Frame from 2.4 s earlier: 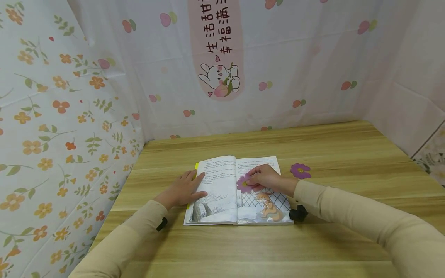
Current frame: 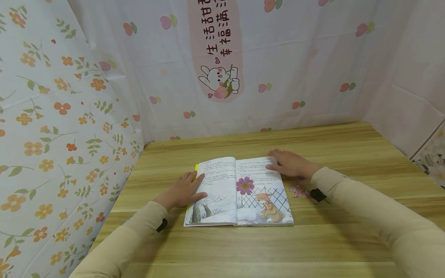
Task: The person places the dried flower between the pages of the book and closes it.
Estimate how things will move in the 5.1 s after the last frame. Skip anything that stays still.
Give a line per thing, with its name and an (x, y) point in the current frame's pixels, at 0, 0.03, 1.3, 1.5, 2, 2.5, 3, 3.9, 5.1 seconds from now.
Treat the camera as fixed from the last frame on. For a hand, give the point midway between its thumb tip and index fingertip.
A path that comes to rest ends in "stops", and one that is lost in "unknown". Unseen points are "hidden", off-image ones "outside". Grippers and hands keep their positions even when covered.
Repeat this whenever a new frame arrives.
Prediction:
left hand: (207, 185) (208, 185) (208, 185) (208, 185) (204, 185) (203, 182) (199, 177) (208, 182) (208, 184)
right hand: (270, 161) (270, 161) (256, 155) (247, 164) (231, 189) (227, 203) (227, 207) (224, 209) (245, 187)

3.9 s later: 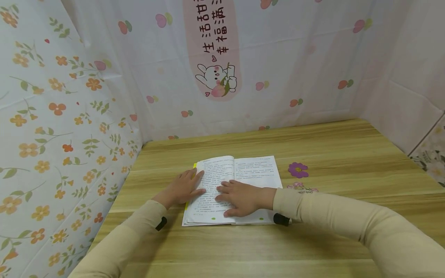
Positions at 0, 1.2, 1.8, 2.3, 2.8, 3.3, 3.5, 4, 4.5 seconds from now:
right hand: (222, 208) (243, 186) (286, 162) (305, 158) (304, 165) (303, 166) (303, 166) (303, 167) (302, 161)

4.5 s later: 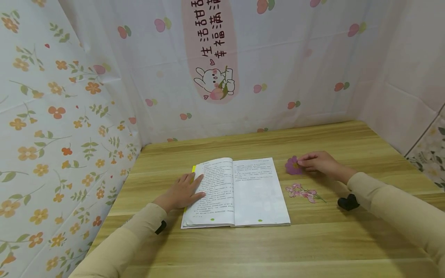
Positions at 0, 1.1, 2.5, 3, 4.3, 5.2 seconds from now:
dark purple dried flower: (295, 165) (253, 172) (242, 184) stops
right hand: (300, 162) (256, 168) (244, 178) (251, 173) (267, 163) (263, 153)

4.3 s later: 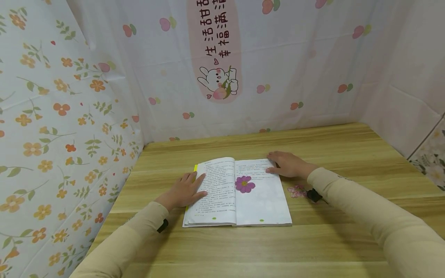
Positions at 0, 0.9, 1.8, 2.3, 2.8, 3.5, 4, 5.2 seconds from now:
right hand: (270, 164) (266, 153) (270, 151) (247, 169) (231, 187) (225, 199) (223, 204) (228, 198)

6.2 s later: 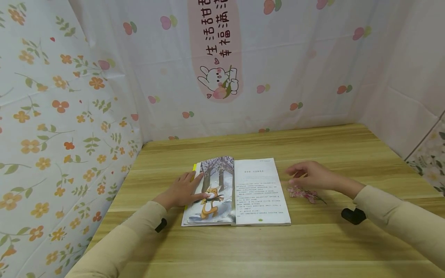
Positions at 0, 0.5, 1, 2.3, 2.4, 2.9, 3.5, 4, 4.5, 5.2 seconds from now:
pink dried flower sprig: (303, 194) (303, 194) (305, 193) (298, 181) (296, 178) (270, 171) (252, 175) (244, 179) (242, 182) (243, 184)
right hand: (290, 179) (310, 188) (316, 194) (309, 184) (307, 181) (281, 176) (261, 179) (252, 181) (247, 184) (257, 180)

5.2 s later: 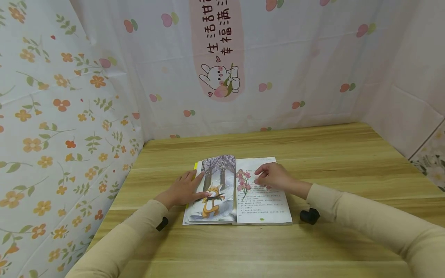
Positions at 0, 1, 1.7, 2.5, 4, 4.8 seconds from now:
illustrated book with yellow cover: (236, 191) (236, 191) (237, 190) (237, 191) (242, 187) (259, 187)
left hand: (209, 184) (209, 183) (207, 183) (207, 175) (220, 152) (260, 147)
right hand: (258, 180) (275, 195) (278, 197) unknown

